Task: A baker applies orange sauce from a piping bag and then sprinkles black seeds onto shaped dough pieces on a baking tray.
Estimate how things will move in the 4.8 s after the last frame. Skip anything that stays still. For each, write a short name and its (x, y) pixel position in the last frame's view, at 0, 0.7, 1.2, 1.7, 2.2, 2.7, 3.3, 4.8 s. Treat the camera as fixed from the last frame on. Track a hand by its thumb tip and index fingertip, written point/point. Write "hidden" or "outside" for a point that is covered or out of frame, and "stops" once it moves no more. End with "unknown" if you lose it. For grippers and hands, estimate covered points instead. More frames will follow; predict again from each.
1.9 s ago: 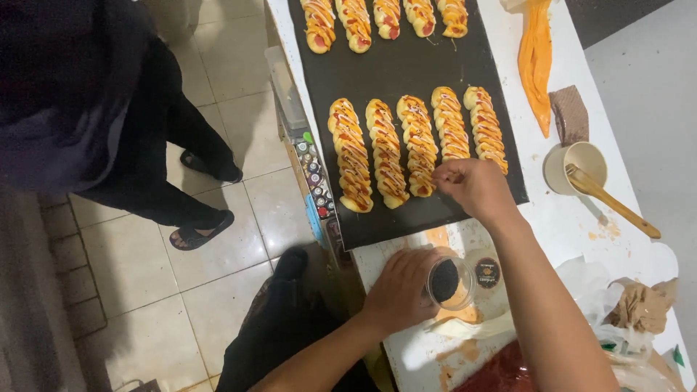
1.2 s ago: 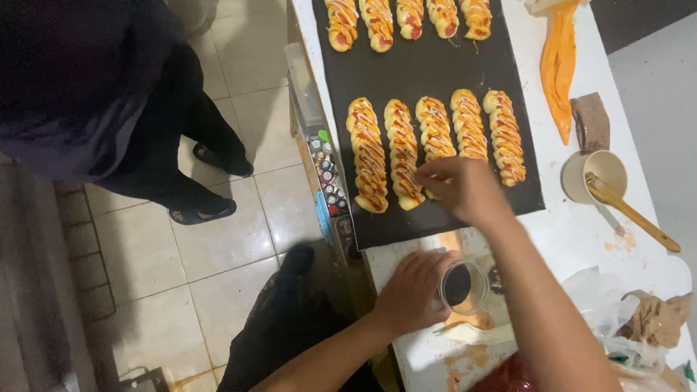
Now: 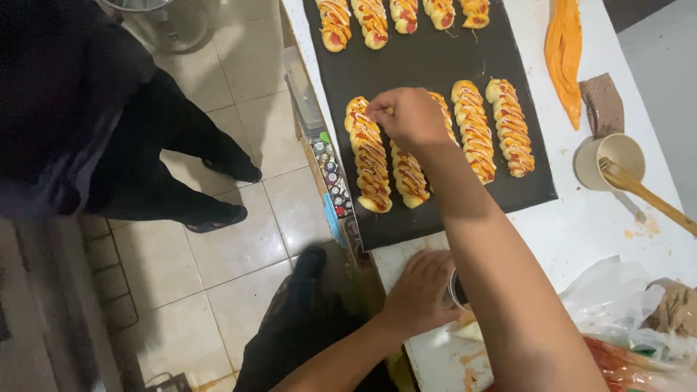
right hand: (372, 111)/(369, 115) (418, 104)/(412, 100) (461, 286)/(459, 286) (475, 294)/(470, 293) (478, 80)/(476, 81) (482, 88)/(474, 90) (476, 104)/(478, 104) (497, 135)/(484, 137)

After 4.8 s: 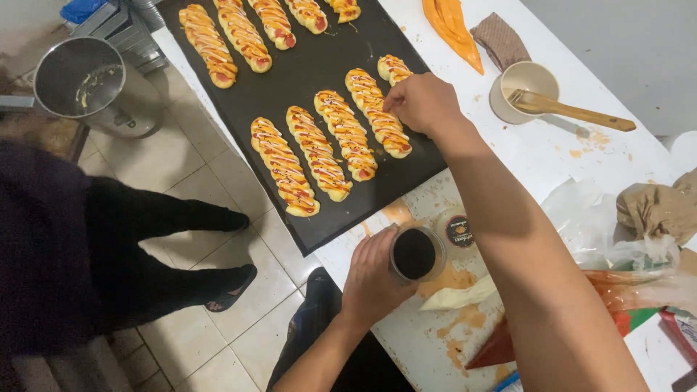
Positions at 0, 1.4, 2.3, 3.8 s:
left hand: (415, 279)/(398, 231) (417, 284)/(394, 229) (410, 276)/(396, 229) (401, 271)/(397, 232)
right hand: (395, 104)/(386, 111) (407, 138)/(400, 137) (428, 260)/(421, 270) (366, 80)/(366, 78)

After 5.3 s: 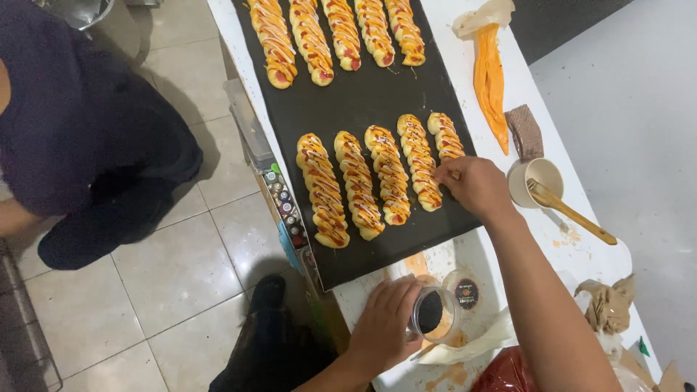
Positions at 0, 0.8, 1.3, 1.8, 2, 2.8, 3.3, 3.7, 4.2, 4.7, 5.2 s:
right hand: (439, 176)/(435, 176) (447, 294)/(438, 289) (426, 302)/(422, 308) (459, 286)/(452, 280) (489, 159)/(487, 164) (452, 123)/(453, 120) (458, 130)/(454, 128) (463, 137)/(461, 134) (466, 149)/(463, 147) (473, 166)/(467, 164) (431, 318)/(428, 326)

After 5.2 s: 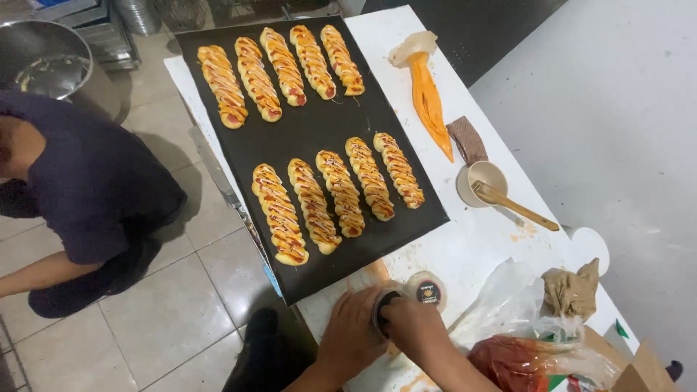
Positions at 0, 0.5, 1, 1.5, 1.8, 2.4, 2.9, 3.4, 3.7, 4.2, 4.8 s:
right hand: (401, 322)/(399, 330) (391, 322)/(389, 318) (405, 156)/(407, 156) (410, 163)/(409, 164) (415, 175)/(416, 174) (423, 185)/(422, 185) (420, 181)/(421, 181) (424, 279)/(412, 283) (404, 319)/(401, 333) (405, 324)/(406, 336) (404, 150)/(402, 151)

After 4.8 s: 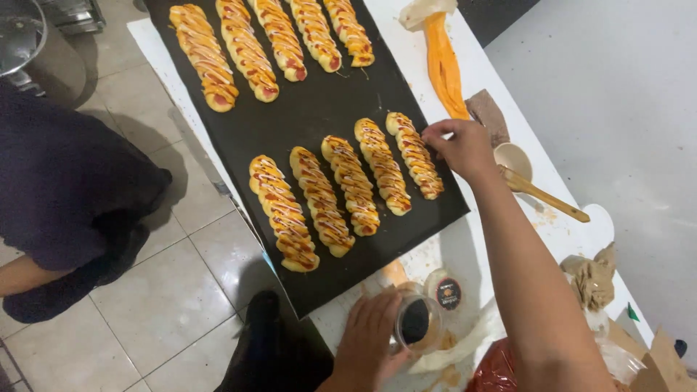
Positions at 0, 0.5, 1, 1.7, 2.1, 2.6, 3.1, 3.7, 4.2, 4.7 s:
clear plastic jar of black seeds: (416, 323) (417, 322) (419, 322) (420, 323) (420, 324) (418, 324) (420, 320) (420, 324) (421, 369) outside
left hand: (409, 354)/(399, 298) (412, 349)/(400, 295) (411, 348)/(402, 295) (409, 347)/(402, 297) (411, 350)/(403, 295) (417, 347)/(401, 296) (409, 345)/(403, 297) (416, 352)/(408, 301) (438, 390)/(421, 380) outside
right hand: (426, 137)/(424, 138) (418, 132)/(416, 130) (434, 168)/(432, 167) (443, 189)/(444, 186) (446, 176)/(444, 175) (440, 162)/(436, 164) (402, 185)/(395, 181) (377, 182)/(375, 178) (420, 338)/(414, 327) outside

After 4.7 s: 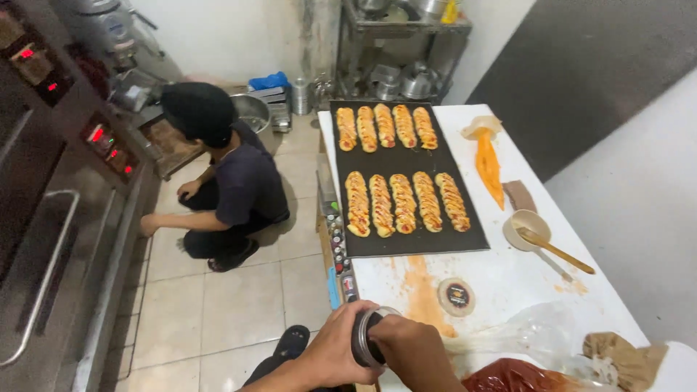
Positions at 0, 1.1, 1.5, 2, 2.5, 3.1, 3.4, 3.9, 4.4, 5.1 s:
clear plastic jar of black seeds: (371, 336) (267, 228) (257, 283) (255, 251) (256, 240) (260, 250) (258, 234) (258, 234) (255, 223) (261, 232)
left hand: (379, 369)/(376, 309) (268, 234)/(264, 213) (236, 263)/(250, 271) (243, 245)/(244, 241) (242, 230)/(245, 227) (246, 235)/(253, 234) (244, 225)/(247, 220) (269, 241)/(249, 221) (275, 237)/(245, 206) (278, 247)/(250, 214)
right hand: (382, 340)/(380, 346) (350, 97)/(351, 101) (347, 107)/(346, 107) (346, 111)/(344, 112) (346, 116)/(345, 114) (344, 113)/(343, 116) (344, 113)/(343, 116) (347, 118)/(344, 121) (351, 122)/(344, 126) (350, 136)/(347, 136)

